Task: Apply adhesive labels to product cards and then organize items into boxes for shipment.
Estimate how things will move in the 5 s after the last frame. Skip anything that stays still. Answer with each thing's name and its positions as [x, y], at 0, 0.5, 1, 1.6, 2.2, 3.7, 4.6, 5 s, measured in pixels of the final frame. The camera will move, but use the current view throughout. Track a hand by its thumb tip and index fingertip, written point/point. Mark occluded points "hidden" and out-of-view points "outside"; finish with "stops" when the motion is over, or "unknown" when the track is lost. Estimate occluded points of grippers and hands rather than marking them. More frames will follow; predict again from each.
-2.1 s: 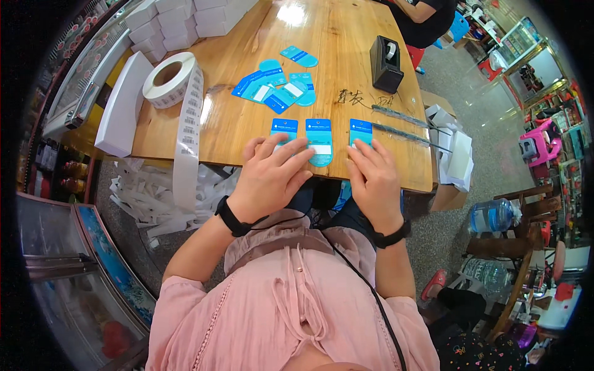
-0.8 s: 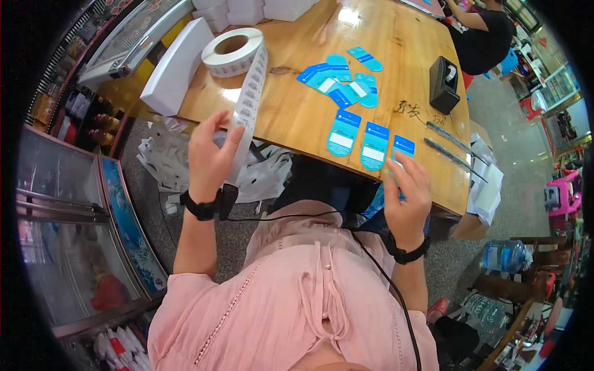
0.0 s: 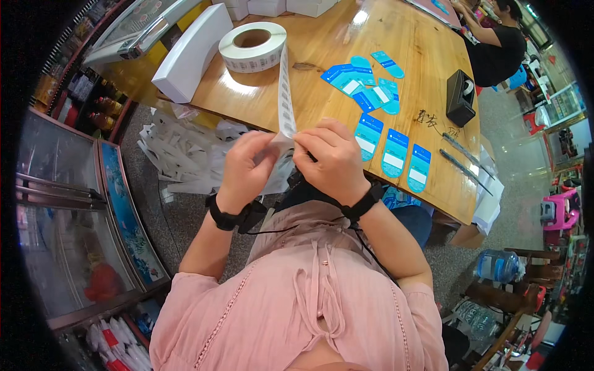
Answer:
barcode sticker: [289, 139] [323, 152] [413, 171] [416, 178] stops
left hand: [276, 148]/[274, 140] [311, 159]/[307, 157] [381, 181]/[390, 163] [387, 202]/[407, 188] [389, 201]/[408, 187] [391, 202]/[409, 187] [391, 199]/[409, 186] [392, 199]/[413, 184]
right hand: [301, 146]/[299, 139] [345, 164]/[348, 152] [420, 181]/[419, 176] [429, 176]/[426, 180] [427, 176]/[424, 182] [427, 177]/[425, 182] [423, 178]/[422, 182] [414, 202]/[427, 183]

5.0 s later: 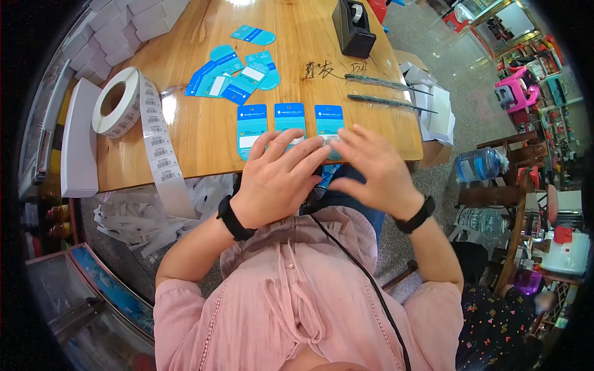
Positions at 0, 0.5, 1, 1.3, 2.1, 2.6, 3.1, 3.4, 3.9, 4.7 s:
blue product card: [330, 130] [447, 139] hidden hidden hidden hidden hidden hidden hidden hidden
blue product card: [290, 125] [290, 125] [290, 125] [290, 125] [341, 120] [337, 120] [334, 119] [338, 124] stops
blue product card: [251, 130] [251, 130] [251, 130] [251, 130] [311, 126] [305, 125] stops
blue product card: [246, 83] [246, 83] [246, 83] [249, 91] [251, 116] [272, 126] stops
left hand: [314, 177]/[327, 153] [358, 349]/outside [247, 132]/[237, 101] [242, 123]/[233, 94] [271, 157]/[261, 128] [265, 149]/[273, 138] [260, 151]/[270, 138] [206, 173]/[193, 147] [177, 182]/[175, 177] [207, 186]/[203, 189]
right hand: [344, 165]/[347, 139] [450, 152]/[453, 146] [441, 152]/[444, 144] [273, 179]/[270, 147] [321, 168]/[320, 140] [316, 170]/[316, 142] [321, 161]/[325, 131] [333, 159]/[335, 134] [195, 181]/[188, 172] [235, 183]/[224, 180]

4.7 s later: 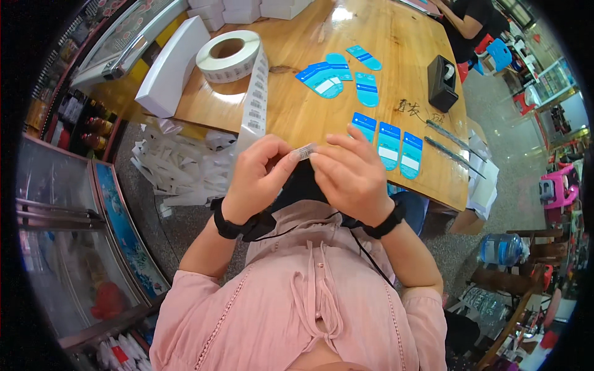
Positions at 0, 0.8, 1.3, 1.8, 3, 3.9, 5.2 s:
blue product card: [410, 156] [410, 156] [409, 157] [410, 157] [406, 158] [469, 210] hidden
blue product card: [388, 146] [388, 146] [388, 146] [388, 146] [388, 146] [388, 146] [401, 144]
blue product card: [362, 130] [362, 130] [362, 130] [362, 130] [362, 130] [362, 130] [372, 140]
blue product card: [367, 89] [367, 89] [367, 89] [367, 89] [367, 89] [366, 89] [337, 128]
blue product card: [319, 82] [319, 82] [319, 82] [319, 82] [319, 82] [317, 79] [297, 87]
barcode sticker: [304, 152] [418, 171] [408, 165] [408, 166] [408, 165] hidden hidden
left hand: [294, 157]/[288, 159] [385, 185]/[402, 164] [386, 195]/[402, 173] [386, 196]/[402, 174] [385, 191]/[401, 173] [362, 121]/[360, 94] [325, 143]/[325, 132]
right hand: [322, 165]/[318, 157] [429, 177]/[427, 175] [421, 163]/[420, 167] [420, 164]/[419, 168] [418, 171]/[428, 163] [475, 222]/[479, 217] [364, 178]/[376, 149]

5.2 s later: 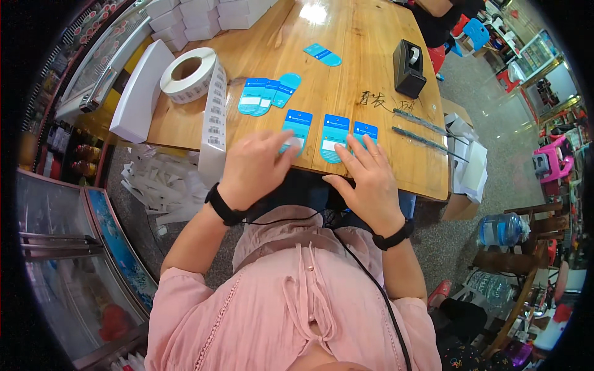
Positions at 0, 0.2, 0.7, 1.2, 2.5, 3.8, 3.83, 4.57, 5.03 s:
blue product card: [295, 132] [296, 133] [296, 133] [296, 133] [313, 132] stops
blue product card: [251, 96] [253, 95] [249, 133] [271, 128] [277, 133] stops
roll of barcode labels: [190, 76] [190, 76] [190, 76] [190, 76] [199, 65] [189, 83] stops
barcode sticker: hidden hidden hidden hidden hidden [248, 192] [247, 192] [308, 189] [371, 163]
left hand: [287, 149]/[286, 137] [260, 132]/[254, 107] [251, 173]/[247, 148] [278, 173]/[279, 145] [202, 108]/[198, 105] [240, 217]/[238, 207] [237, 213]/[233, 204] [296, 195]/[296, 189] [342, 193]/[357, 169]

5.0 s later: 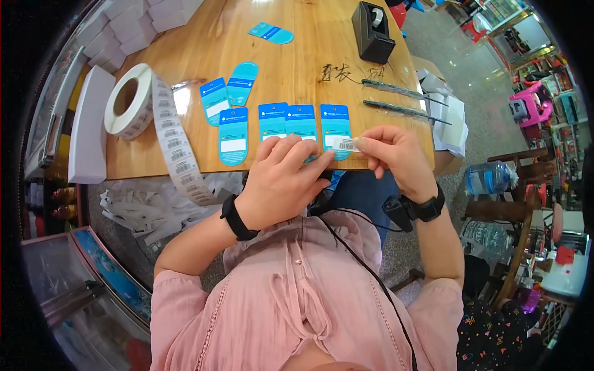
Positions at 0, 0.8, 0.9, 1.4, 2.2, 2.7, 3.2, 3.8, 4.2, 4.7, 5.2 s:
blue product card: [336, 131] [336, 131] [336, 131] [336, 131] [335, 130] [335, 131] [337, 131] [351, 148] [449, 163] hidden hidden
blue product card: [301, 126] [301, 126] [301, 126] [301, 126] [301, 126] [301, 126] [301, 126] [301, 126] [310, 126] [327, 131] [327, 131]
blue product card: [272, 124] [272, 124] [272, 124] [272, 124] [272, 124] [272, 124] [272, 124] [272, 124] [277, 121] [287, 123] [287, 123]
barcode sticker: [345, 145] [341, 142] [340, 142] [339, 142] [339, 142] [339, 142] [338, 141] [351, 159] hidden hidden hidden
left hand: [319, 184]/[331, 157] [318, 183]/[330, 156] [318, 183]/[330, 156] [319, 180]/[330, 156] [319, 176]/[329, 157] [318, 176]/[329, 157] [316, 176]/[329, 157] [314, 178]/[330, 158] [303, 179]/[313, 150] [225, 187]/[212, 163] [205, 201]/[205, 195]
right hand: [359, 139]/[359, 141] [351, 136]/[353, 142] stops

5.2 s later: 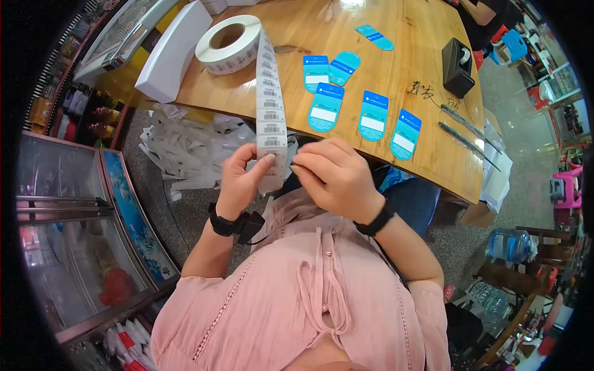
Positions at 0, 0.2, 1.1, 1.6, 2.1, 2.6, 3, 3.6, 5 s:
barcode sticker: hidden [269, 142] [335, 161] [417, 158] [405, 143] [404, 145] [403, 144] [402, 142] hidden
left hand: [270, 158]/[271, 153] [269, 158]/[269, 150] [319, 164]/[316, 161] [370, 173]/[391, 152] [381, 179]/[399, 155] [382, 181]/[400, 155] [381, 180]/[400, 155] [380, 179]/[399, 155] [367, 178]/[387, 151]
right hand: [301, 168]/[300, 158] [280, 156]/[276, 145] [347, 167]/[351, 152] [426, 165]/[422, 163] [417, 142]/[415, 149] [414, 143]/[413, 151] [413, 143]/[413, 151] [411, 140]/[413, 151] [468, 199]/[476, 191]

